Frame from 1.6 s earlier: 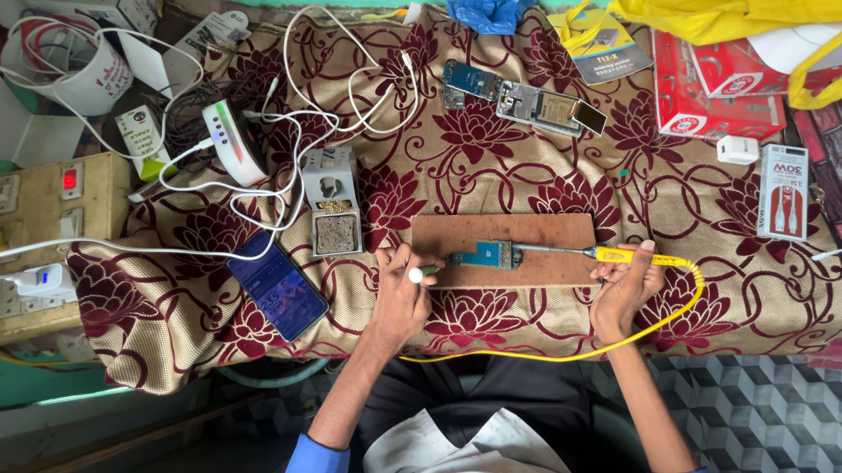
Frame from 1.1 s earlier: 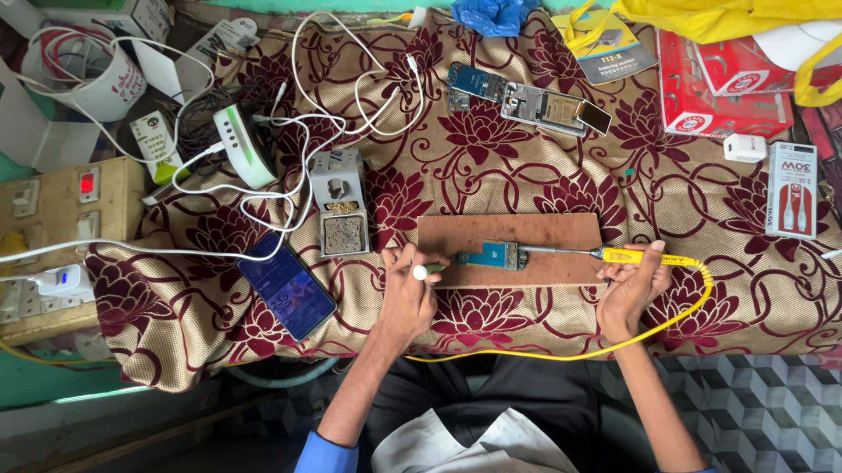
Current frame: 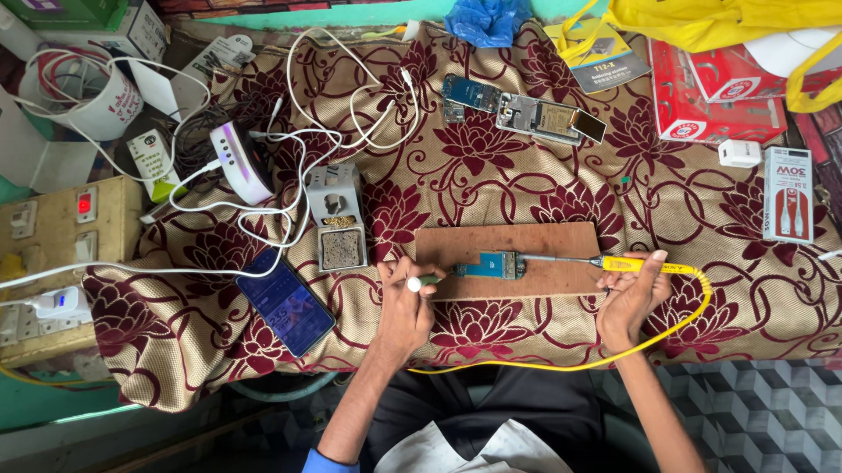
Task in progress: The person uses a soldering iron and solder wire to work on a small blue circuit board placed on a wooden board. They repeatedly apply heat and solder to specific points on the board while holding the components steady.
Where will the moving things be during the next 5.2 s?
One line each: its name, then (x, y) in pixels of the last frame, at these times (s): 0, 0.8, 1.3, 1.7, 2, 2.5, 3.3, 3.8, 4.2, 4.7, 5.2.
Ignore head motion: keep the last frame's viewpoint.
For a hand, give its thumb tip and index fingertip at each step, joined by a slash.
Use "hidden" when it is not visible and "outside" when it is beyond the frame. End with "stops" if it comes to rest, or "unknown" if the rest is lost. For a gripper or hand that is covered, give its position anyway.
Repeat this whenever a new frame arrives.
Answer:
green screwdriver with white cap: (424, 281) (424, 280) (422, 278) (419, 279) (415, 277) (419, 275) (387, 266) (380, 279) stops
left hand: (424, 281)/(436, 278) (424, 281)/(435, 277) (422, 280)/(434, 276) (424, 280)/(433, 275) (423, 276)/(432, 273) (423, 278)/(431, 274) (357, 298)/(402, 267) (381, 421)/(372, 414) (304, 404)/(298, 391) (328, 348)/(329, 327) (357, 318)/(355, 298)
right hand: (663, 257)/(628, 260) (658, 255)/(626, 260) (658, 251)/(626, 258) (652, 253)/(624, 259) (654, 255)/(624, 261) (660, 260)/(627, 265) (654, 256)/(624, 262) (650, 254)/(621, 260) (649, 255)/(619, 261) (654, 258)/(623, 266) (646, 262)/(618, 266)

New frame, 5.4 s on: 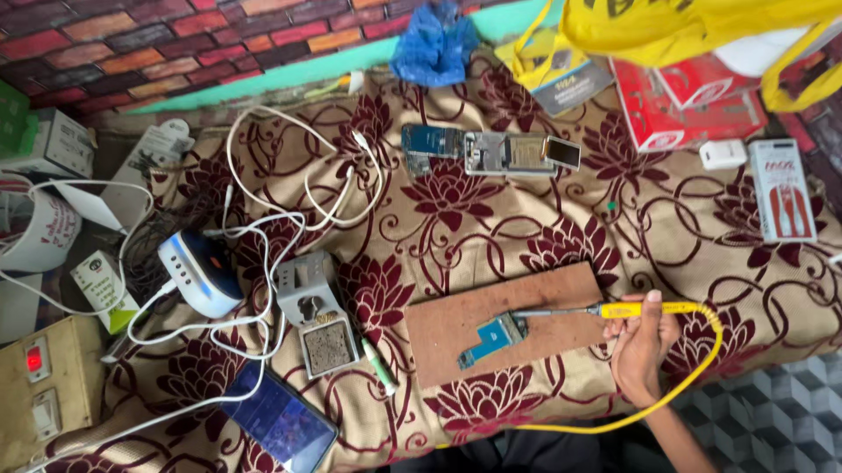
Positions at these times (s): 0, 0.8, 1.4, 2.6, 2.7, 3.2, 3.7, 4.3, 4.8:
left hand: (364, 398)/(357, 376) (365, 403)/(355, 377) outside/(313, 450) outside outside outside outside outside unknown

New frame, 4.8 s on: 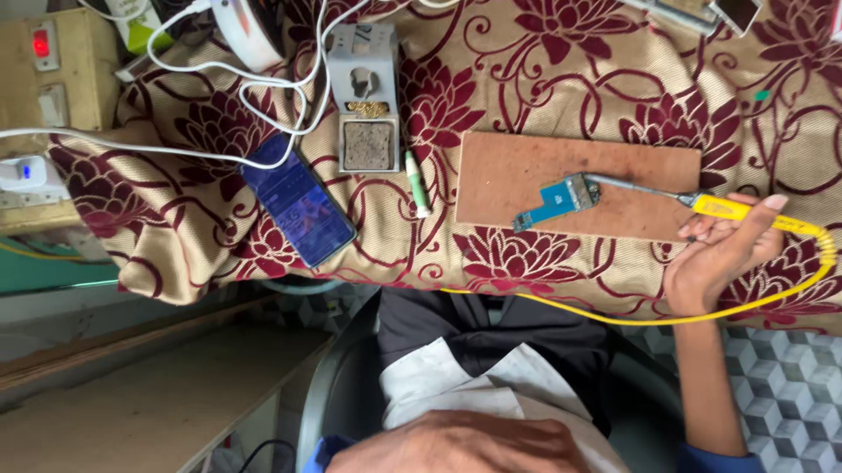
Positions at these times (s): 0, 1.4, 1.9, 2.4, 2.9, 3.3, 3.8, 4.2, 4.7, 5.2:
yellow soldering iron: (705, 204) (708, 216) (723, 214) (719, 214) (721, 215) (727, 205) (721, 213) (721, 213) (717, 212) (714, 208)
green screwdriver with white cap: (416, 181) (416, 181) (416, 181) (416, 181) (416, 181) (416, 181) (416, 181) (391, 245) (520, 234) (520, 247)
right hand: (776, 213)/(726, 215) (778, 221)/(730, 221) (811, 225)/(751, 219) (808, 220)/(750, 215) (812, 227)/(747, 218) (815, 219)/(754, 208) (808, 218)/(753, 211) (798, 214)/(748, 210) stops

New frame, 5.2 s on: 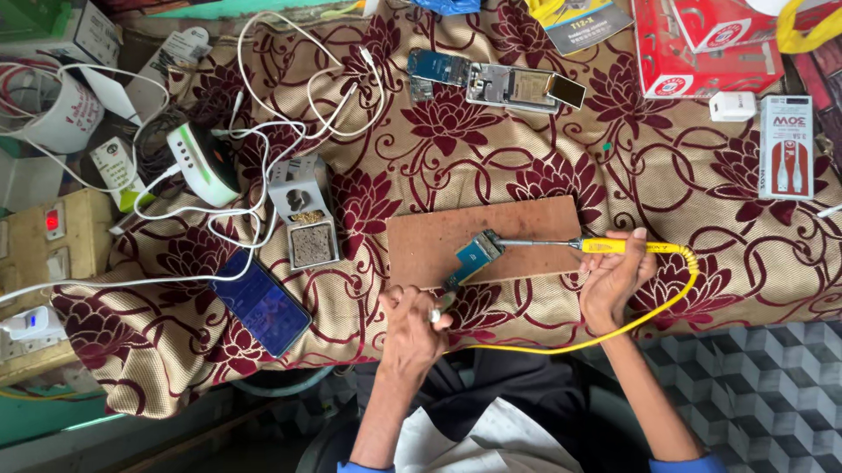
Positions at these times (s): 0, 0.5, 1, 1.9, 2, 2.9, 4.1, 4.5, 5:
yellow soldering iron: (592, 244) (591, 243) (593, 250) (602, 248) (598, 248) (599, 254) (595, 258) (589, 261) (587, 255)
green screwdriver with white cap: (442, 305) (425, 288) (437, 307) (420, 302) (420, 300) (416, 293) (416, 281) (403, 278) (397, 283)
left hand: (447, 304)/(435, 302) (419, 287)/(411, 288) (431, 296)/(419, 295) (415, 301)/(410, 298) (424, 302)/(411, 296) (422, 291)/(403, 285) (416, 277)/(412, 270) (422, 273)/(403, 264) (424, 281)/(373, 261)
right hand: (645, 237)/(614, 240) (644, 238)/(612, 242) (638, 237)/(611, 242) (651, 240)/(618, 243) (651, 238)/(619, 242) (647, 243)/(620, 249) (641, 247)/(613, 252) stops

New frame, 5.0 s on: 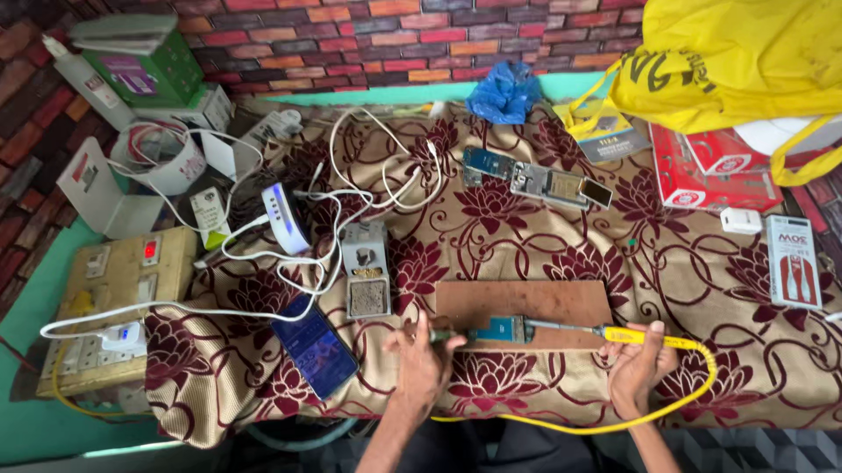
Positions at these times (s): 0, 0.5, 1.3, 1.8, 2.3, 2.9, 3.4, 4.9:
green screwdriver with white cap: (441, 336) (450, 346) stops
left hand: (461, 340)/(421, 314) (472, 346)/(431, 329) (468, 343)/(441, 316) (466, 340)/(436, 314) (463, 341)/(438, 321) (472, 354)/(444, 329) (471, 349)/(442, 326) (473, 343)/(445, 319)
right hand: (658, 331)/(632, 332) (670, 334)/(640, 334) (663, 329)/(637, 334) (664, 328)/(639, 332) (680, 331)/(646, 333) (669, 328)/(639, 332) stops

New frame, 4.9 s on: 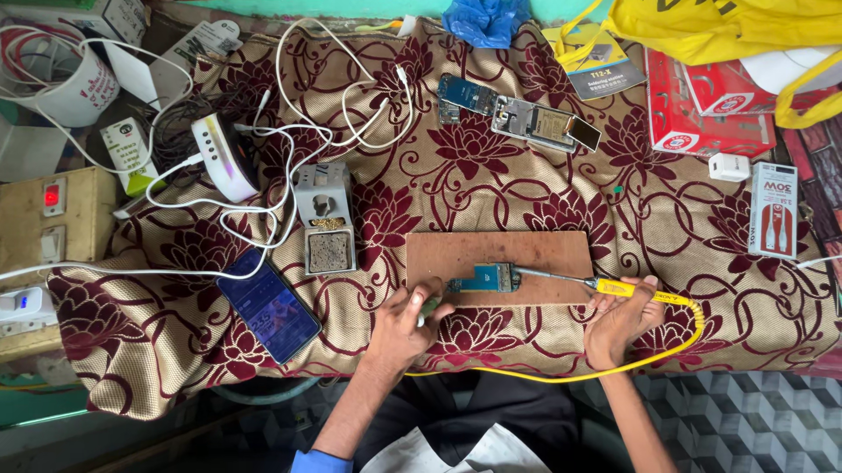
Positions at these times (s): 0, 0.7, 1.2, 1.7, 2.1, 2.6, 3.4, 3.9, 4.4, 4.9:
yellow soldering iron: (606, 286) (595, 270) (575, 251) (590, 265) (587, 267) (616, 295) (614, 278) (618, 284) (576, 251) (625, 294)
green screwdriver with white cap: (428, 307) (431, 308) (430, 304) (429, 301) (428, 304) (420, 301) (452, 307) (444, 303) (494, 322) (471, 200)
small blue circuit board: (487, 279) (487, 279) (487, 279) (492, 283) (490, 285) (490, 285) (496, 272) (508, 272) (504, 256) (507, 239)
left hand: (450, 303)/(424, 283) (450, 306)/(424, 288) (447, 299)/(428, 284) (450, 301)/(427, 278) (447, 302)/(414, 277) (444, 304)/(399, 281) (446, 319)/(448, 311) (444, 306)/(440, 299) (491, 317)/(487, 311) (459, 215)/(452, 195)
right hand: (653, 279)/(623, 289) (633, 251)/(620, 271) (589, 232)/(595, 253) (599, 255)/(611, 265) (596, 250)/(612, 262) (654, 285)/(638, 301) (652, 287)/(636, 288) (653, 289)/(638, 294) (608, 251)/(600, 257) (667, 299)/(650, 297)

